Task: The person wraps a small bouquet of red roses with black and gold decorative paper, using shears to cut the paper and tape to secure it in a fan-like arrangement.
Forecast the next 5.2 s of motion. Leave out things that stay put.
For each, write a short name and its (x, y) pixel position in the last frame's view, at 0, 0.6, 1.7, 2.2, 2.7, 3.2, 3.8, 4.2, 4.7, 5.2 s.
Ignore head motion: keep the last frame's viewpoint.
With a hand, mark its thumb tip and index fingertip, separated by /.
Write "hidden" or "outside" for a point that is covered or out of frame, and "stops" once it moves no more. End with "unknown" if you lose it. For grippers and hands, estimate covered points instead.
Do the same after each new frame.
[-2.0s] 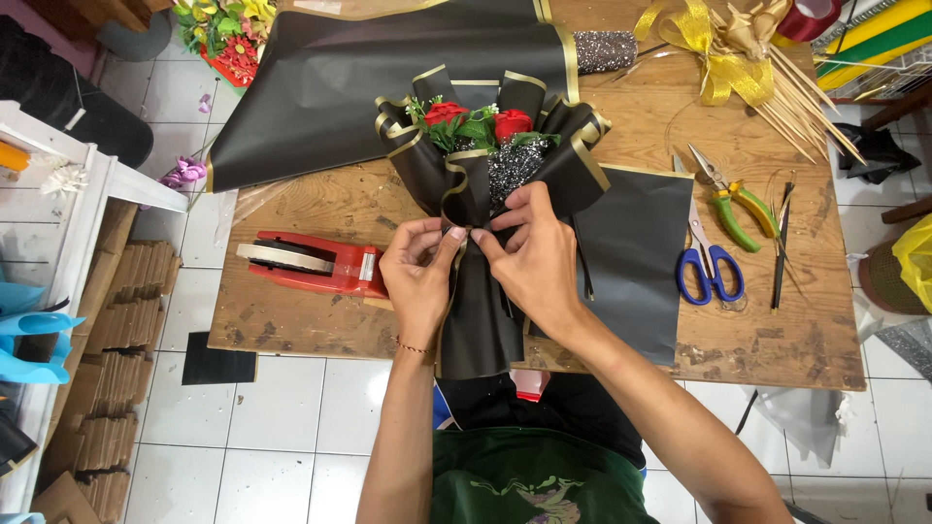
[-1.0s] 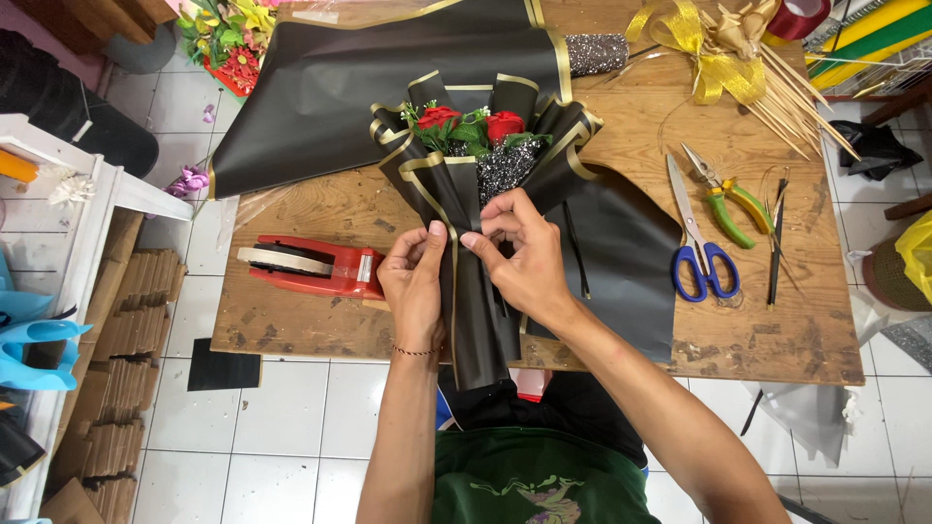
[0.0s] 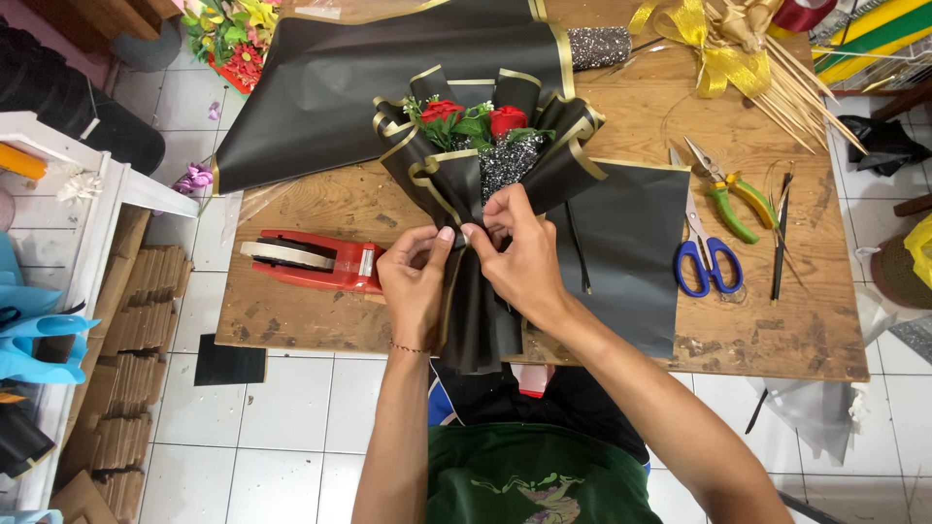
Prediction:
red rose bouquet in black and gold wrap: (489, 169) (486, 171) (506, 170) (505, 169) (507, 167) (510, 155) (519, 169) (526, 170) (529, 163) (529, 163)
pleated black paper with gold edge: (465, 265) (461, 265) (482, 257) (481, 257) (480, 257) (473, 258) (483, 257) (488, 264) (489, 268) (495, 273)
left hand: (451, 228)/(445, 229) (457, 239)/(455, 225) (483, 222)/(468, 220) (485, 219)/(473, 226) (486, 223)/(468, 224) (482, 220)/(473, 231) (491, 225)/(472, 223) (483, 229)/(454, 219) (477, 232)/(462, 226) (463, 240)/(460, 246)
right hand: (470, 227)/(489, 216) (466, 230)/(476, 200) (494, 227)/(521, 187) (495, 228)/(532, 184) (493, 227)/(502, 207) (431, 187)/(448, 180) (496, 228)/(505, 228) (507, 232)/(514, 225) (517, 227)/(508, 234) (522, 235)/(515, 240)

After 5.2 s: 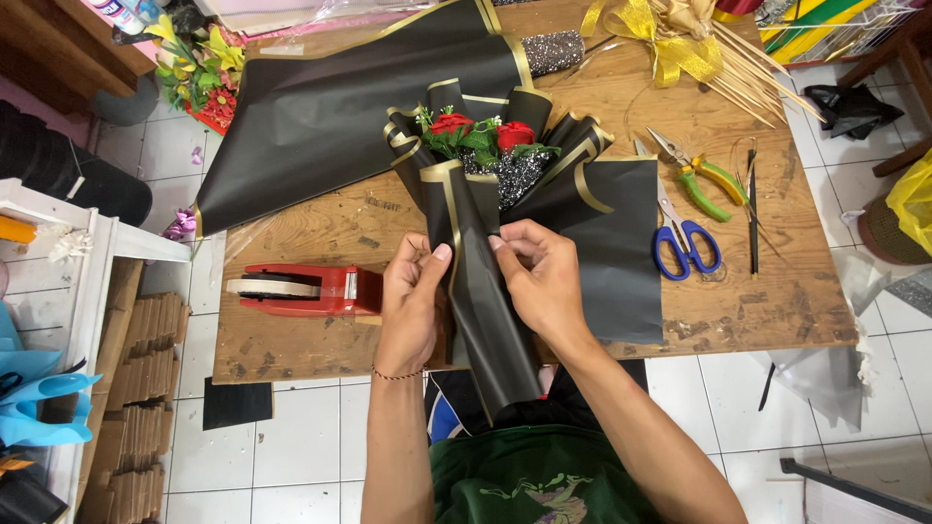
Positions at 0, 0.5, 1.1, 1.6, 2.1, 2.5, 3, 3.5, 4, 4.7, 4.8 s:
left hand: (441, 252)/(438, 257) (469, 247)/(451, 241) (480, 242)/(474, 240) (465, 232)/(469, 242) (465, 228)/(471, 236) (467, 230)/(473, 239) (467, 229)/(470, 232) (473, 233)/(456, 246) (478, 235)/(462, 240) stops
right hand: (497, 240)/(490, 246) (500, 241)/(492, 254) (503, 247)/(498, 253) (491, 241)/(485, 246) (489, 235)/(492, 237) (484, 232)/(492, 230) (479, 239)/(488, 234) (484, 231)/(504, 217) (486, 231)/(510, 222) stops

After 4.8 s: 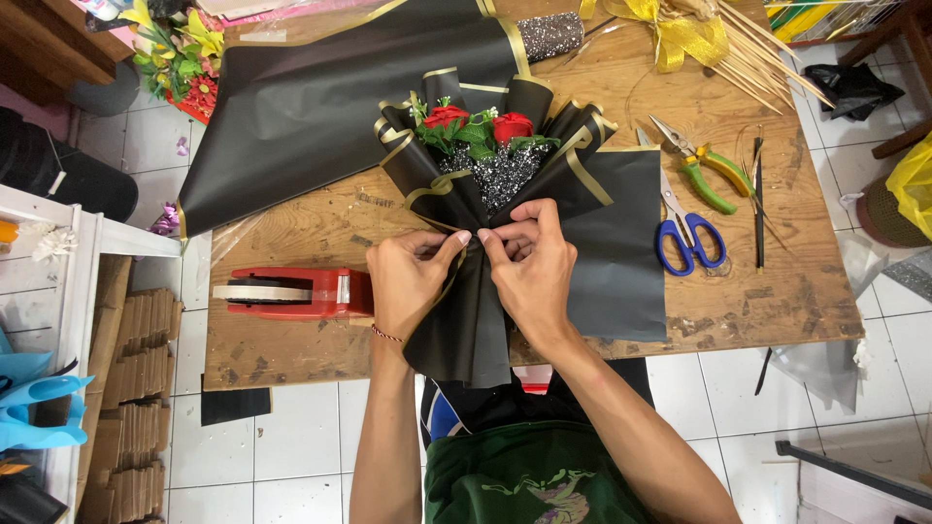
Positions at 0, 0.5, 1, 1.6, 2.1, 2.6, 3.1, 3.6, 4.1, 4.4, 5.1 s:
pleated black paper with gold edge: (467, 272) (464, 273) (463, 272) (460, 272) (464, 256) (465, 281) (462, 270) (463, 274) (460, 280) (455, 272) (448, 275)
red tape dispenser: (299, 293) (299, 293) (299, 293) (299, 293) (286, 292) (278, 281) stops
left hand: (472, 237)/(456, 239) (472, 237)/(454, 238) (474, 236)/(451, 234) (464, 238)/(448, 236) (432, 249)/(440, 239) (399, 284)/(405, 278) (404, 292)/(407, 285) (423, 250)/(424, 243) (432, 248)/(431, 242) (454, 239)/(446, 235) (431, 242)/(437, 246)
right hand: (484, 232)/(510, 219) (489, 243)/(513, 232) (481, 240)/(507, 229) (461, 233)/(487, 237) (344, 303)/(322, 284) (297, 278)/(295, 270) (314, 257)/(312, 246) (335, 254)/(346, 251) (400, 249)/(427, 251) (462, 248)/(480, 257) (455, 250)/(469, 261)

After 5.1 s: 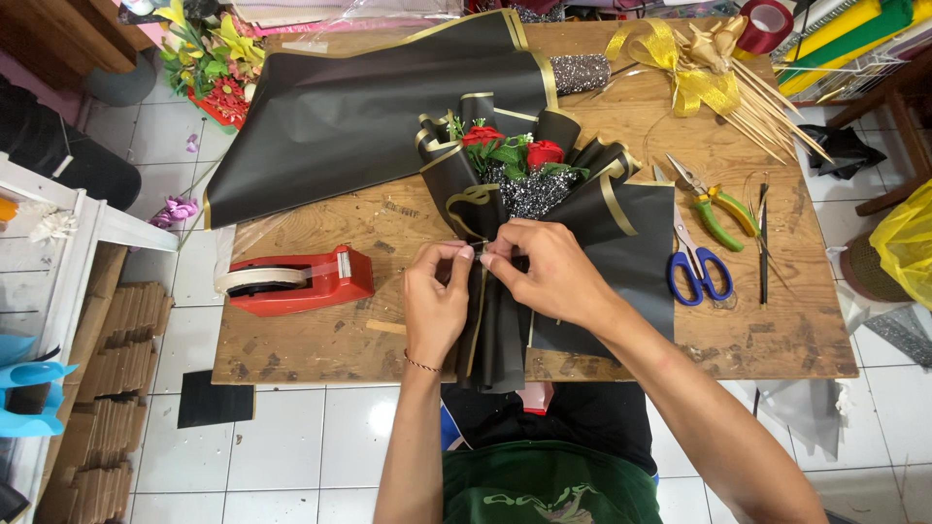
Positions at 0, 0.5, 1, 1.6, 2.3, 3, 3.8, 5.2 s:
red rose bouquet in black and gold wrap: (520, 188) (520, 189) (523, 189) (525, 190) (539, 196) (526, 182) (507, 209) (525, 204)
pleated black paper with gold edge: (481, 282) (481, 281) (480, 282) (483, 284) (497, 283) (494, 290) (476, 317) (481, 311)
piece of clear tape: (478, 252) (474, 250) (476, 251) (485, 251) (516, 252) (498, 260) hidden hidden
left hand: (464, 250)/(469, 255) (461, 243)/(463, 252) (465, 247)/(443, 238) (478, 252)/(450, 238) (491, 253)/(462, 242) (483, 261)/(447, 255) (465, 288)/(459, 285) (489, 283)/(472, 291)
right hand: (491, 258)/(504, 270) (486, 249)/(498, 255) (493, 249)/(498, 252) (495, 249)/(509, 256) (538, 260)/(564, 277) (515, 253)/(539, 271) (509, 283)/(517, 258) (484, 294)/(488, 251)

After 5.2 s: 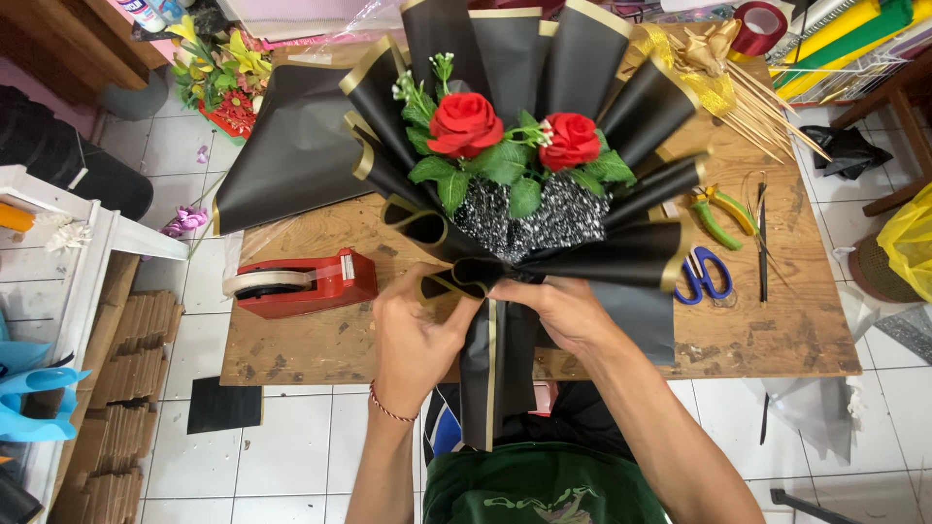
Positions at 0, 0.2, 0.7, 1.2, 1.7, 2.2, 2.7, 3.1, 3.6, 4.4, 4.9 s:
red rose bouquet in black and gold wrap: (518, 204) (519, 211) (514, 218) (528, 219) (527, 209) (515, 198) (528, 200) (543, 205) (519, 227) (527, 216) (525, 213)
pleated black paper with gold edge: (478, 309) (476, 316) (479, 331) (484, 331) (478, 310) (450, 289) (457, 290) (461, 289) (455, 323) (468, 314) (476, 317)
left hand: (484, 279)/(468, 288) (483, 283)/(476, 295) (462, 296)/(465, 309) (462, 296)/(465, 328) (475, 283)/(462, 288) (415, 364)/(409, 362) (420, 367)/(403, 361) (408, 368)/(411, 375) (406, 352)/(405, 366) (365, 275)/(329, 278) (461, 293)/(463, 284)
right hand: (481, 292)/(486, 251) (479, 300)/(492, 258) (489, 324)/(488, 283) (492, 317)/(490, 282) (481, 292)/(492, 274) (475, 263)/(457, 260) (478, 260)/(458, 259) (483, 263)/(458, 263) (472, 305)/(480, 291) (470, 287)/(479, 280) (476, 293)/(476, 289)

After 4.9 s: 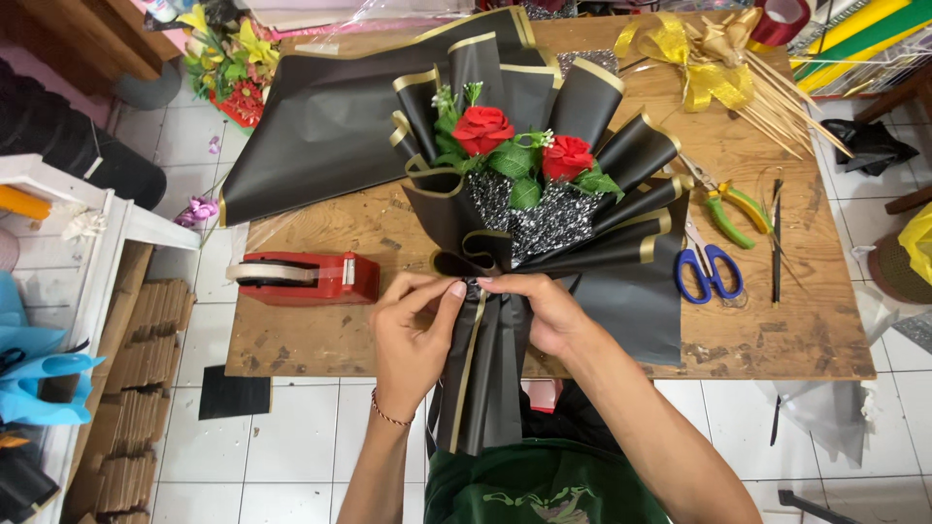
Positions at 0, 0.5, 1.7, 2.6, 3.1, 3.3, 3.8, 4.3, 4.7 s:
red rose bouquet in black and gold wrap: (524, 207) (509, 175) (482, 180) (492, 191) stops
pleated black paper with gold edge: (472, 311) (480, 291) (480, 261) (484, 271) stops
flat black paper sheet with gold edge: (626, 291) (626, 291) (626, 291) (638, 268) (725, 178) hidden hidden hidden (684, 333)
thin black paper strip: hidden hidden (603, 230) (603, 230) (606, 267) (646, 279) (646, 279) hidden hidden
piece of clear tape: hidden hidden (507, 229) (498, 249) (498, 249) (498, 249) hidden hidden hidden
left hand: (462, 287)/(463, 278) (471, 261)/(466, 261) (472, 240)/(455, 260) (488, 315)/(482, 342) (532, 307)/(522, 332) (598, 309)/(589, 250) (531, 279)/(536, 242) (506, 246)/(525, 263) (488, 229)/(505, 261)
right hand: (478, 287)/(479, 283) (475, 267)/(481, 255) (519, 248)/(540, 218) (672, 212)/(689, 212) (815, 137)/(830, 159) (677, 242)/(667, 238) (665, 281)/(669, 237) (678, 251)/(663, 238) (644, 225)/(668, 252)

